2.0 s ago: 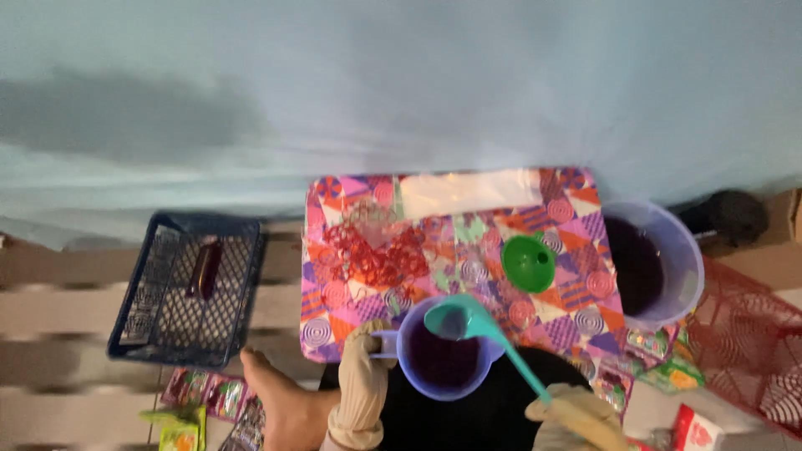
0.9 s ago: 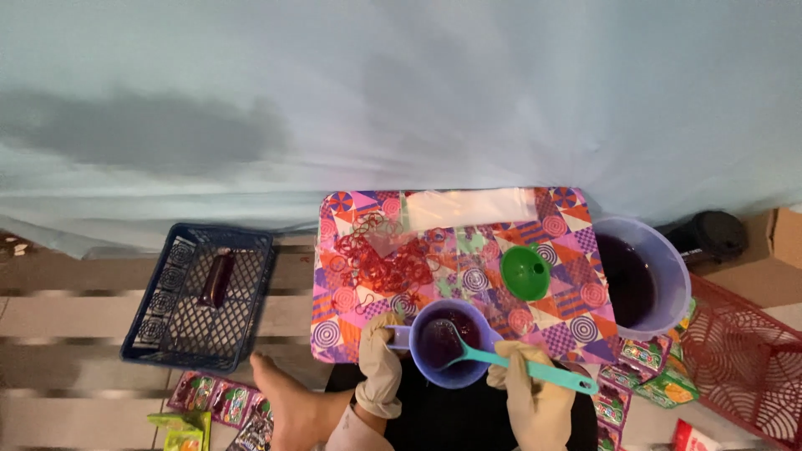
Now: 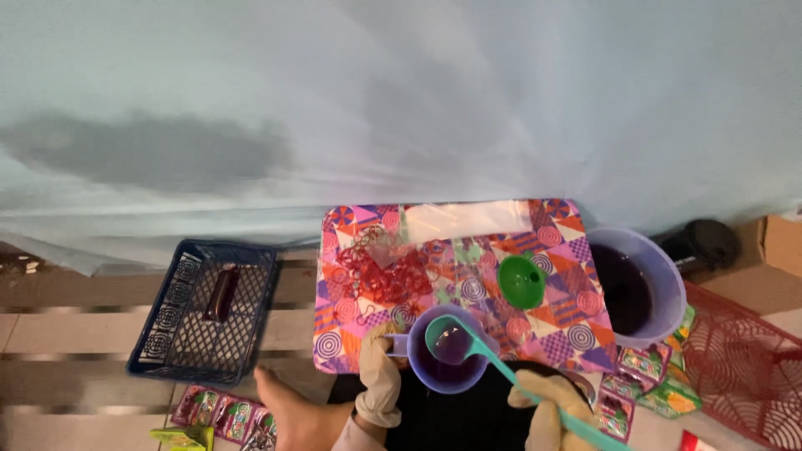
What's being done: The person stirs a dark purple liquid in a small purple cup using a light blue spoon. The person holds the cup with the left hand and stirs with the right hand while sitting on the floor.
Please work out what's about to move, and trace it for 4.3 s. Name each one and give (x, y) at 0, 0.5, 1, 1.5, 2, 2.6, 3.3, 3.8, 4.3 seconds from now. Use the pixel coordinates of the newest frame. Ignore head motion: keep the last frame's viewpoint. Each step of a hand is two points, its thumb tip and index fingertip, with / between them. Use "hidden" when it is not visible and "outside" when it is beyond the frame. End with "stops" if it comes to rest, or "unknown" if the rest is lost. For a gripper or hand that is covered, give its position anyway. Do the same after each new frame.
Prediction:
small purple measuring cup: (447, 350) (446, 351) (448, 350) (447, 350) (446, 352) (449, 352) (450, 350) (464, 302) (451, 280)
light blue plastic ladle: (508, 372) (477, 365) (497, 388) (491, 385) (477, 365) (478, 346) (477, 345) (482, 287) (486, 273)
left hand: (382, 342)/(393, 339) (385, 341)/(398, 338) (387, 343)/(396, 355) (392, 345)/(396, 356) (387, 341)/(392, 354) (389, 337)/(404, 352) (386, 337)/(397, 349) (407, 283)/(422, 282) (394, 271)/(396, 277)
right hand: (547, 394)/(522, 378) (483, 384)/(467, 363) (510, 388)/(493, 378) (502, 415)/(483, 394) (482, 367)/(465, 362) (483, 343)/(470, 342) (480, 340)/(471, 334) (482, 278)/(481, 289) (492, 277)/(477, 271)

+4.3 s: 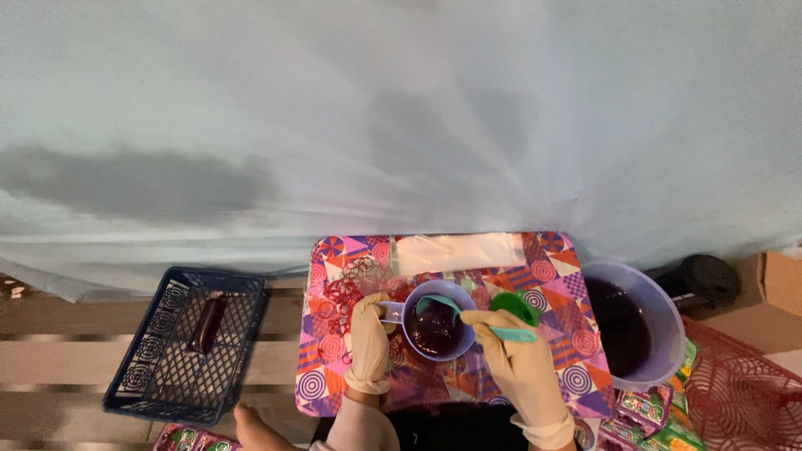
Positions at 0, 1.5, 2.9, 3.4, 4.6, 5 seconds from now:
light blue plastic ladle: (472, 319) (495, 348) (505, 358) (456, 339) (469, 340) (468, 332)
right hand: (478, 325)/(464, 317) (529, 384)/(492, 363) (532, 363)/(502, 356) (450, 342)/(451, 343) (480, 344)/(464, 354) (469, 332)/(468, 319)

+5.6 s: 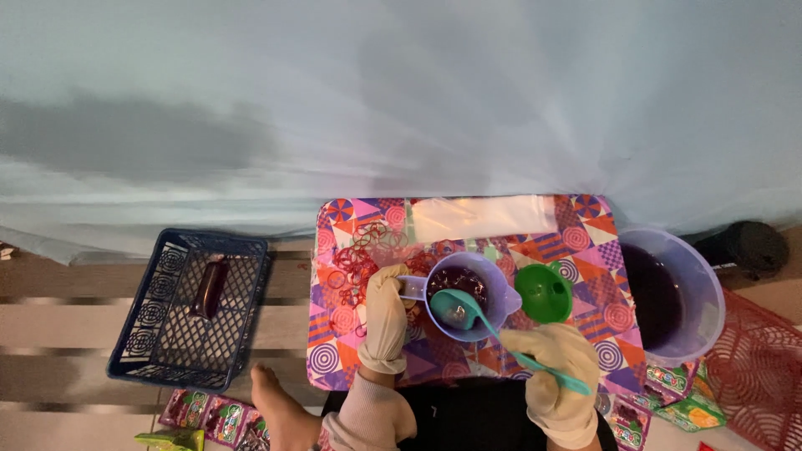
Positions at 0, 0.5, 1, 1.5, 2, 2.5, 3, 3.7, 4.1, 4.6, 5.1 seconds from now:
light blue plastic ladle: (500, 337) (489, 325) (510, 315) (550, 317) (537, 338) (508, 325) (501, 311) (532, 312) (520, 319) (514, 310) (547, 315)
right hand: (543, 369)/(504, 340) (533, 334)/(498, 325) (537, 291)/(513, 326) (627, 306)/(573, 344) (567, 360)/(569, 393) (524, 331)/(517, 328) (503, 327)/(489, 314) (558, 303)/(532, 308) (542, 335)/(520, 324) (528, 303)/(505, 305) (588, 310)/(555, 310)

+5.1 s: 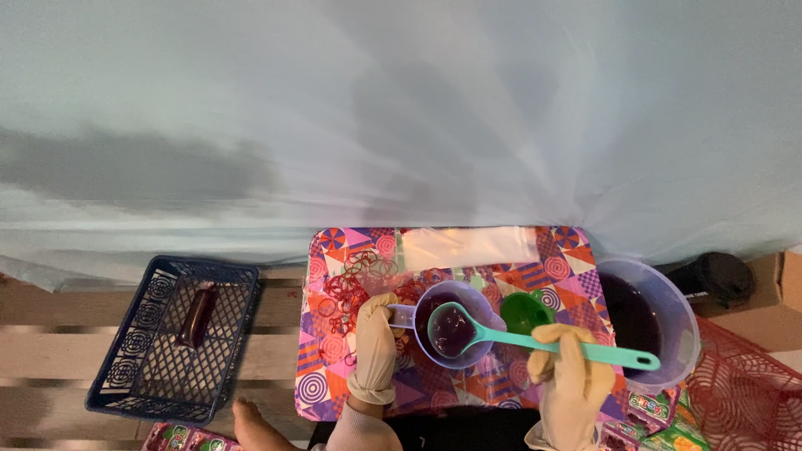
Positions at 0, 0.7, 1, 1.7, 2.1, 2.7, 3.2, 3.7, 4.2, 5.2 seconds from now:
light blue plastic ladle: (529, 342) (489, 354) (479, 344) (526, 352) (536, 363) (491, 347) (503, 340) (535, 354) (497, 360) (547, 354)
left hand: (387, 312)/(395, 318) (389, 314)/(389, 321) (389, 313)/(387, 321) (387, 313)/(401, 309) (390, 313)/(392, 320) (387, 315)/(400, 305) (387, 313)/(397, 301) (388, 315)/(400, 306) (390, 317)/(390, 321) (384, 313)/(394, 300)
right hand: (566, 336)/(536, 337) (503, 373)/(486, 354) (487, 347)/(474, 337) (569, 353)/(549, 334) (590, 389)/(564, 362) (510, 364)/(487, 335) (540, 331)/(508, 337) (583, 361)/(569, 374) (525, 390)/(497, 365) (582, 366)/(598, 373)

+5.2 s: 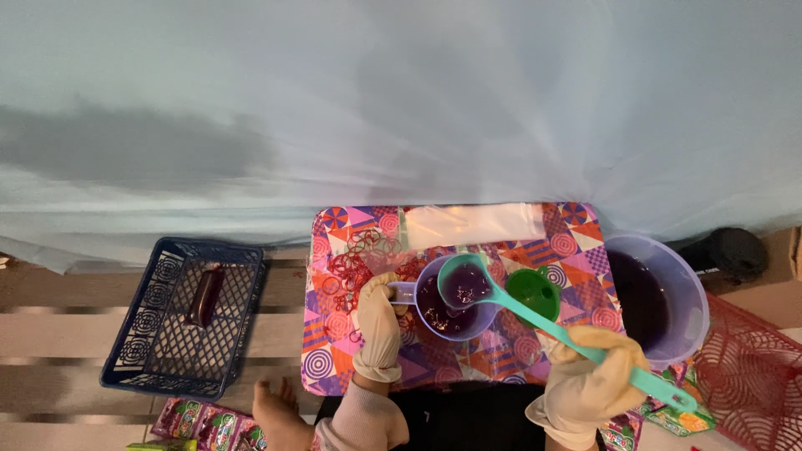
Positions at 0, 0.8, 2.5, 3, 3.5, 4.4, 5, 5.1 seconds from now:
light blue plastic ladle: (551, 328) (522, 340) (537, 327) (481, 322) (508, 313) (497, 334) (478, 346) (477, 356)
left hand: (387, 292)/(398, 279) (391, 291)/(401, 285) (392, 292)/(401, 294) (393, 293)/(401, 295) (392, 290)/(402, 299) (393, 292)/(402, 297) (385, 299)/(390, 307) (395, 295)/(401, 286)
right hand: (587, 340)/(603, 346) (580, 384)/(530, 351) (528, 409)/(538, 409) (494, 324)/(473, 317) (518, 305)/(496, 309) (514, 361)/(489, 333) (493, 334)/(472, 336) (477, 348)/(465, 351)

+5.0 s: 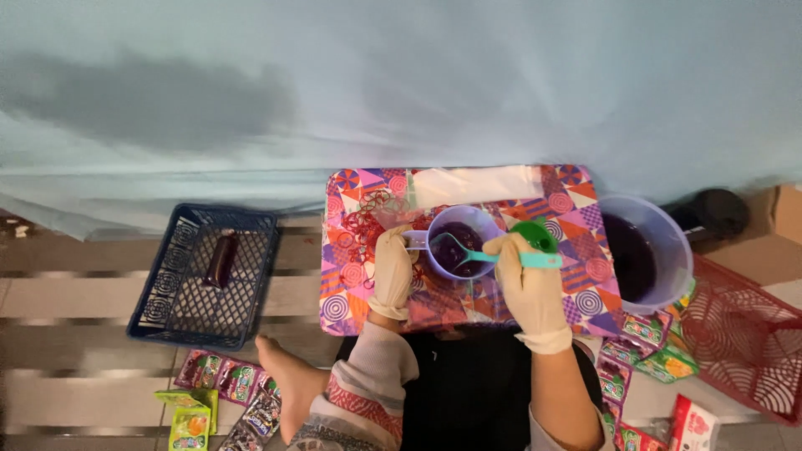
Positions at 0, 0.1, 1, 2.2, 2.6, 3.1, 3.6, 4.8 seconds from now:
small purple measuring cup: (462, 243) (461, 243) (467, 241) (472, 243) (475, 264) (475, 261) (475, 263) (471, 256)
light blue plastic ladle: (491, 258) (491, 263) (503, 254) (493, 226) (512, 237) (512, 225) (537, 220) (495, 219)
left hand: (403, 237)/(408, 244) (411, 239)/(416, 232) (420, 231)/(428, 231) (418, 231)/(432, 229) (422, 238)/(431, 243) (423, 237)/(434, 240) (418, 239)/(429, 243) (422, 232)/(433, 239)
right hand: (506, 245)/(486, 252) (491, 254)/(480, 261) (488, 230)/(486, 266) (480, 219)/(481, 232) (509, 211)/(518, 243) (512, 198)/(510, 238) (548, 193)/(524, 222) (485, 218)/(485, 232)

